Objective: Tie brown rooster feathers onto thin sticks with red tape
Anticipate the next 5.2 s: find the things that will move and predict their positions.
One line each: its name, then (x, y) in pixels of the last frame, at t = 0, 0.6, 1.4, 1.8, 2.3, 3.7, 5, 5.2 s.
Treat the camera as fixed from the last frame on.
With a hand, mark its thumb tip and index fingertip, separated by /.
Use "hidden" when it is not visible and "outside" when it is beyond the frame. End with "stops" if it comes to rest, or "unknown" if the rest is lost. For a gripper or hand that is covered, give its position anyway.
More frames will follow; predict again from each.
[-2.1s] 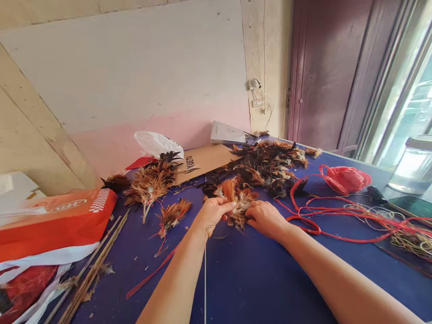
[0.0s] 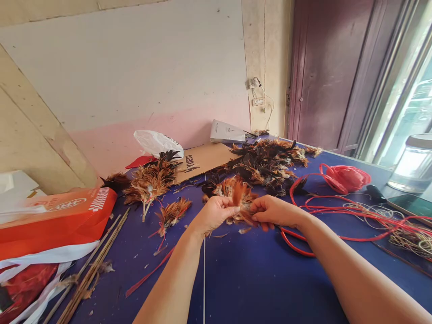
small bunch of brown rooster feathers: (237, 196) (217, 186) (232, 189) (234, 192) (239, 197) (232, 188) stops
left hand: (243, 209)/(244, 210) (223, 191)/(223, 189) (238, 196)/(239, 195) (242, 202)/(243, 202) (248, 209)/(248, 210) (242, 196)/(240, 196) (239, 198)/(240, 199) (242, 197)/(243, 199)
right hand: (256, 219)/(254, 222) (250, 203)/(248, 202) (247, 191)/(245, 197) (245, 197)/(246, 202) (244, 204)/(242, 207) (246, 200)/(245, 204) (244, 200)/(244, 199) (245, 202)/(244, 203)

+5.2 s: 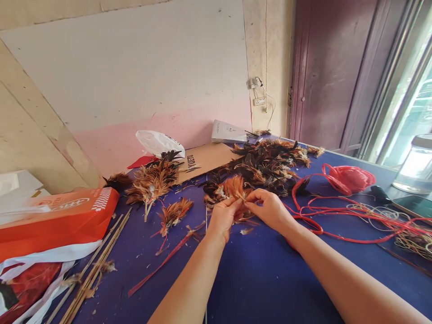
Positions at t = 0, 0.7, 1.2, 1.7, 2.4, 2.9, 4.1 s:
small bunch of brown rooster feathers: (235, 189) (227, 179) (235, 197) (222, 212) (224, 214) (225, 213) (224, 217)
left hand: (244, 198)/(245, 200) (234, 189)/(234, 191) (244, 213)/(245, 214) (226, 223)/(229, 224) (230, 226)/(232, 228) (233, 226)/(238, 229) (235, 234)/(238, 236)
right hand: (248, 203)/(246, 204) (241, 205)/(240, 209) (242, 203)/(241, 201) (233, 213)/(235, 216) (231, 213)/(231, 212) (226, 222)/(229, 230) (227, 226)/(233, 233)

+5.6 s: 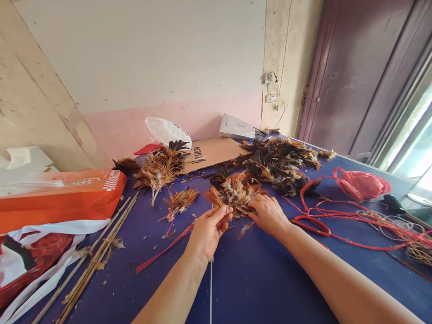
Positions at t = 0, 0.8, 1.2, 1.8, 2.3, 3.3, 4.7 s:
small bunch of brown rooster feathers: (217, 199) (218, 200) (225, 201) (221, 199) (219, 200) (236, 213) (223, 201)
left hand: (227, 209)/(227, 207) (230, 210)/(230, 208) (236, 214)/(237, 213) (233, 212)/(234, 209) (230, 210)/(231, 211) (243, 227)/(243, 231) (230, 213)/(232, 213)
right hand: (250, 212)/(250, 209) (254, 210)/(253, 215) (246, 220)/(246, 224) (240, 211)/(235, 217) (245, 222)/(243, 224) (244, 214)/(242, 214) (246, 204)/(245, 206)

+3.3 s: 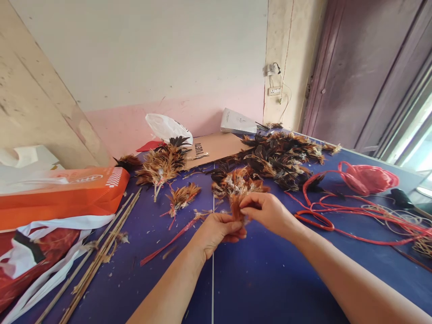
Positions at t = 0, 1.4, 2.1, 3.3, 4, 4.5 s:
small bunch of brown rooster feathers: (237, 208) (224, 197) (234, 203) (221, 196) (189, 186) (216, 194)
left hand: (244, 222)/(244, 226) (231, 209)/(233, 208) (242, 217)/(243, 219) (229, 205)/(231, 204) (198, 191)/(198, 189) (224, 203)/(225, 201)
right hand: (245, 209)/(243, 209) (247, 199)/(246, 201) (240, 210)/(240, 212) (237, 215)/(236, 219) (242, 215)/(241, 215) (280, 202)/(277, 204)

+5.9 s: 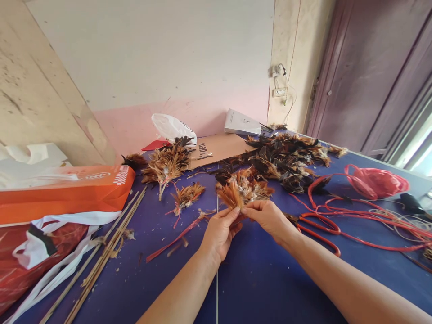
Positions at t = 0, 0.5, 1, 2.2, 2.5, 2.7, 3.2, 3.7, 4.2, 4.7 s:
small bunch of brown rooster feathers: (233, 197) (235, 199) (220, 194) (224, 193) (224, 194) (224, 193) (225, 193) (227, 193) stops
left hand: (240, 208)/(241, 208) (241, 209)/(242, 209) (227, 204)/(227, 203) (230, 205)/(230, 204) (229, 205)/(230, 203) (230, 205)/(230, 203) (230, 205)/(230, 203) (233, 206)/(234, 204) (236, 207)/(238, 205) (237, 207)/(236, 207)
right hand: (243, 209)/(241, 213) (242, 215)/(241, 217) (271, 188)/(270, 189) (276, 182)/(276, 175) (261, 198)/(259, 200) (261, 207)/(261, 206) (268, 194)/(269, 195) (257, 193)/(262, 196) (241, 205)/(241, 207) (239, 207)/(240, 208)

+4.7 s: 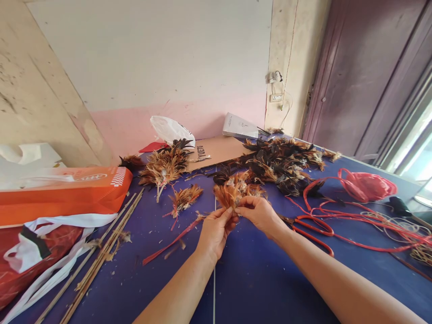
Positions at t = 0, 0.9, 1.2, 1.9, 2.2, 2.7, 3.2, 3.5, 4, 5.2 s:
small bunch of brown rooster feathers: (227, 198) (227, 197) (224, 196) (224, 195) (228, 190) (243, 185) (248, 190) (241, 187) (237, 194) (228, 202)
left hand: (235, 209)/(234, 209) (236, 209)/(238, 209) (234, 207)/(235, 207) (233, 207)/(234, 206) (238, 203)/(239, 201) (253, 193)/(254, 192) (256, 198)/(257, 198) (248, 195)/(249, 194) (234, 206)/(237, 204) (236, 214)/(235, 212)
right hand: (236, 209)/(237, 210) (258, 190)/(257, 193) (259, 199)/(257, 201) (261, 201)/(260, 204) (261, 196)/(260, 198) (262, 195)/(261, 196) (267, 186)/(268, 188) (266, 183)/(266, 185) (249, 199)/(249, 202) (241, 213)/(238, 216)

